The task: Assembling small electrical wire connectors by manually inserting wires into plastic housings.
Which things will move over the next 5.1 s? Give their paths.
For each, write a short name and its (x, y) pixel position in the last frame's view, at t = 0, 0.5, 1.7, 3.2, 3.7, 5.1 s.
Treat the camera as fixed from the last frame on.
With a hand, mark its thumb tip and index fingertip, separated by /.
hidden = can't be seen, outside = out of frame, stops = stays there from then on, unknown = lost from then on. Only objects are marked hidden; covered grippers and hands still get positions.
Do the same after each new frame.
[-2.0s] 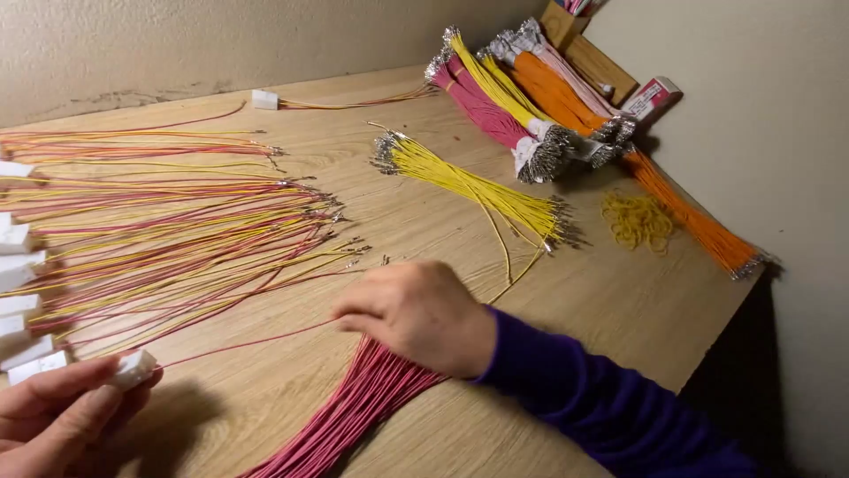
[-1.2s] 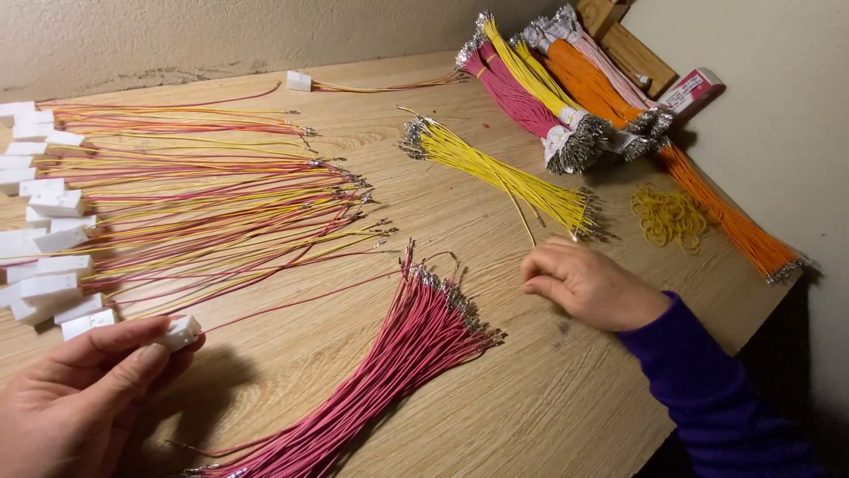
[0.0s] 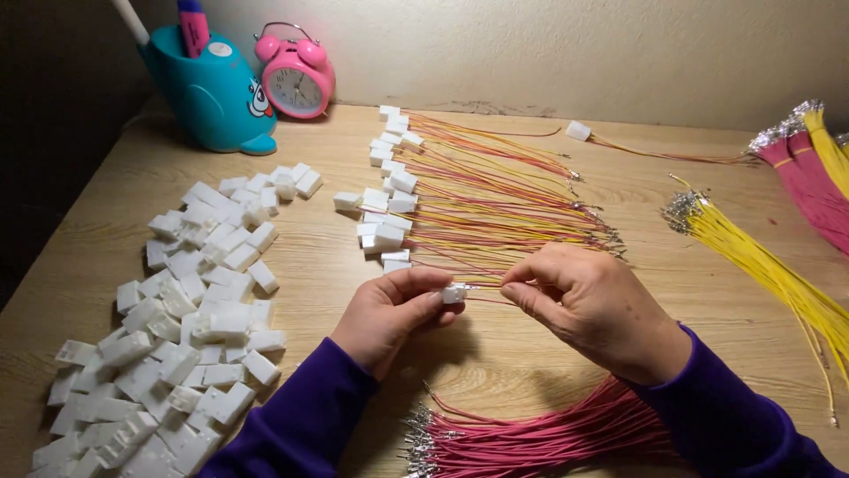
white connector housing with red wire: (454, 292) (451, 294) (449, 295) (450, 300) (449, 297) (395, 268)
yellow wire: (501, 284) (508, 286) (488, 297) (481, 298) (482, 293) hidden
left hand: (444, 298)/(448, 282) (443, 298)/(447, 282) (444, 298)/(452, 277) (449, 306)/(452, 282) (447, 300)/(452, 277) (314, 181)/(301, 162)
right hand: (505, 293)/(505, 290) (511, 292)/(514, 296) (491, 293)/(497, 297) (473, 298)/(481, 303) (480, 292)/(485, 298) (565, 233)/(561, 208)

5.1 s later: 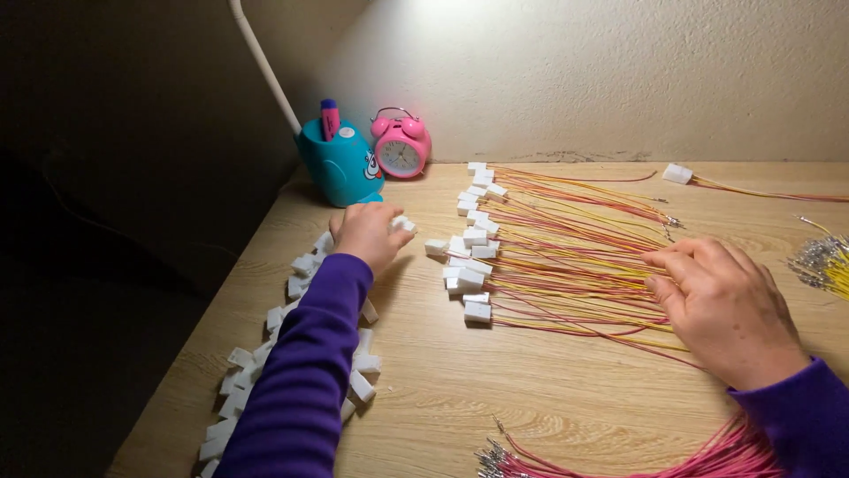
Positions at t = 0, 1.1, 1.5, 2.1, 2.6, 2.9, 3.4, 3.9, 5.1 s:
white connector housing: (403, 226) (546, 313) (555, 323) (557, 345) (542, 342) (531, 345) (529, 343) (539, 340) (543, 340)
red wire: hidden hidden hidden hidden (596, 467) (536, 452) (546, 404) (587, 347) (575, 347)
left hand: (411, 230)/(402, 214) (531, 316)/(540, 297) (539, 327)/(550, 305) (535, 342)/(547, 330) stops
right hand: (652, 283)/(647, 256) (566, 345)/(551, 308) (562, 342)/(558, 322) (704, 296)/(694, 281) (596, 465)/(599, 465) (534, 452)/(552, 449) (552, 412)/(571, 416) (592, 349)/(589, 353) (582, 349)/(585, 360)

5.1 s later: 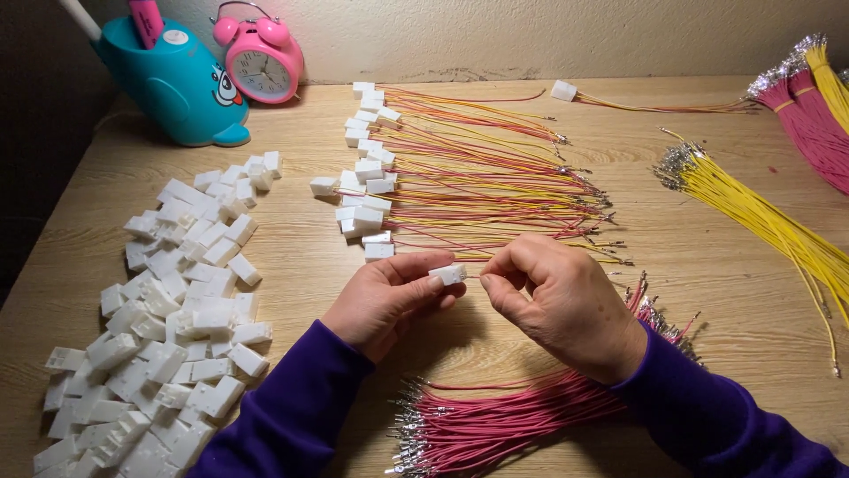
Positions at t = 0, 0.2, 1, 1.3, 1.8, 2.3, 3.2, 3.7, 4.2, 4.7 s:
white connector housing: (448, 275) (449, 275) (449, 284) (449, 282) (448, 280) (448, 280) (457, 308) (440, 300) (434, 288) (435, 275)
red wire: (480, 278) (481, 278) (472, 284) (472, 283) (470, 283) (469, 280) (570, 316) (583, 326) (586, 291) (551, 268)
left hand: (443, 281)/(454, 262) (444, 283)/(455, 261) (449, 290)/(452, 265) (449, 288)/(452, 263) (448, 288)/(450, 262) (447, 288)/(451, 262) (452, 315)/(465, 299) (428, 308)/(445, 289) (421, 296)/(438, 277) (424, 282)/(442, 262)
right hand: (487, 278)/(491, 289) (488, 279)/(492, 287) (470, 282)/(474, 287) (470, 282)/(472, 287) (476, 286)/(473, 288) (473, 282)/(473, 284) (588, 339)/(576, 334) (641, 344)/(630, 336) (715, 310)/(672, 288) (614, 336)/(605, 347)

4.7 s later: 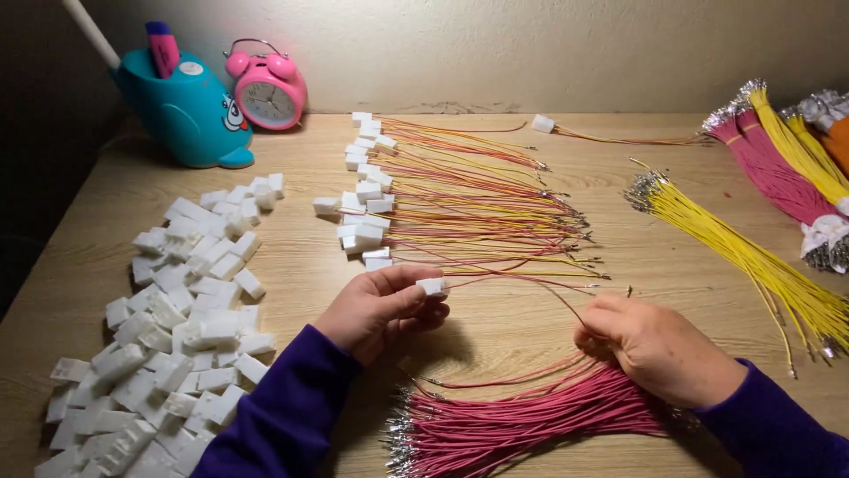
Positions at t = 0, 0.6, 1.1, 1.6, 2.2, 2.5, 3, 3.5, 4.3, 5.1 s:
white connector housing: (432, 287) (430, 289) (419, 298) (426, 304) (438, 303) (439, 305) (440, 303) (443, 306) (437, 289) (438, 293)
red wire: (537, 281) (541, 277) (541, 308) (542, 315) (555, 315) (524, 313) (615, 301) (611, 305) (611, 276) (611, 280)
yellow wire: hidden hidden hidden (677, 180) (669, 174) (513, 269) (472, 284) (468, 289) (483, 278) (479, 291)
left hand: (423, 293)/(439, 276) (425, 293)/(436, 281) (409, 306)/(425, 290) (413, 311)/(427, 293) (430, 310)/(440, 293) (437, 310)/(443, 294) (431, 295)/(440, 297) (433, 300)/(438, 296) (428, 300)/(439, 275) (433, 304)/(442, 277)
right hand: (596, 344)/(589, 354) (639, 312)/(608, 303) (732, 183)/(729, 188) (665, 181)/(672, 188) (672, 177)/(667, 175) (521, 272)/(522, 279) (473, 287)/(483, 291) (468, 294)/(467, 291) (490, 277)/(496, 286) (489, 285)/(495, 294)

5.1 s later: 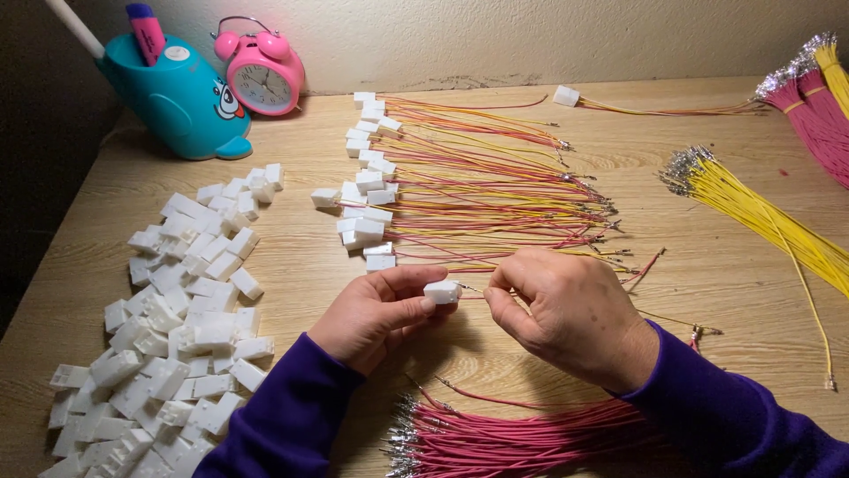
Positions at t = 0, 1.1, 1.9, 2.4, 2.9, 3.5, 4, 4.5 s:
white connector housing: (442, 292) (447, 299) (442, 298) (435, 288) (385, 253) (387, 257) (387, 254) (393, 249)
red wire: (637, 279) (625, 288) (622, 301) (477, 298) (493, 232) (497, 240) (490, 243) hidden
yellow wire: (484, 293) (470, 303) (463, 300) (484, 292) (493, 227) (496, 247) (491, 249) hidden
white connector with red and yellow wires: (566, 96) (566, 96) (566, 96) (566, 96) (566, 96) (562, 94) (521, 69) (433, 202)
left hand: (435, 305)/(448, 274) (444, 309)/(446, 279) (440, 309)/(441, 286) (433, 295)/(436, 275) (386, 260)/(388, 241) (384, 259)/(388, 247) (383, 268)/(386, 241) (386, 253)/(402, 241)
right hand: (495, 287)/(503, 296) (470, 297)/(485, 307) (470, 303)/(476, 310) (488, 296)/(509, 301) (575, 217)/(572, 218) (576, 100)/(588, 105) (550, 64)/(549, 70) (458, 199)/(451, 199)

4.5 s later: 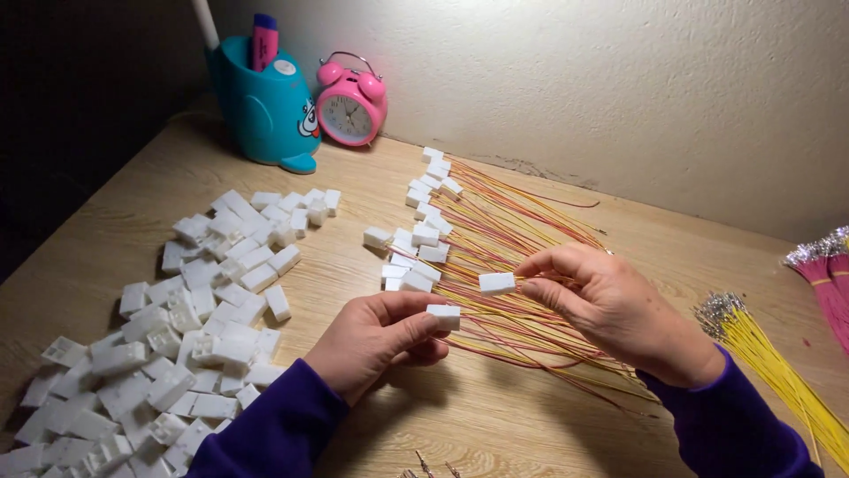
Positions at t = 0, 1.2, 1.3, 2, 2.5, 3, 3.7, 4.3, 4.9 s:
white connector housing: (443, 316) (442, 321) (442, 320) (442, 321) (444, 321) (441, 320) (442, 321) (468, 342) (474, 348)
white connector with red and yellow wires: (496, 283) (460, 303) (461, 302) (462, 303) (461, 305) (462, 302) (473, 298) stops
left hand: (438, 320)/(451, 310) (442, 322)/(446, 293) (437, 322)/(445, 296) (441, 323)/(445, 284) (440, 324)/(442, 281) (436, 322)/(444, 295) (439, 322)/(444, 286) (460, 349)/(458, 291) (465, 355)/(454, 292)
right hand: (523, 289)/(514, 285) (493, 324)/(485, 324) (497, 325)/(487, 326) (505, 328)/(501, 323) (506, 329)/(500, 324) (506, 323)/(502, 316) (518, 314)/(506, 311) (505, 317)/(506, 324) (504, 316)/(503, 325)

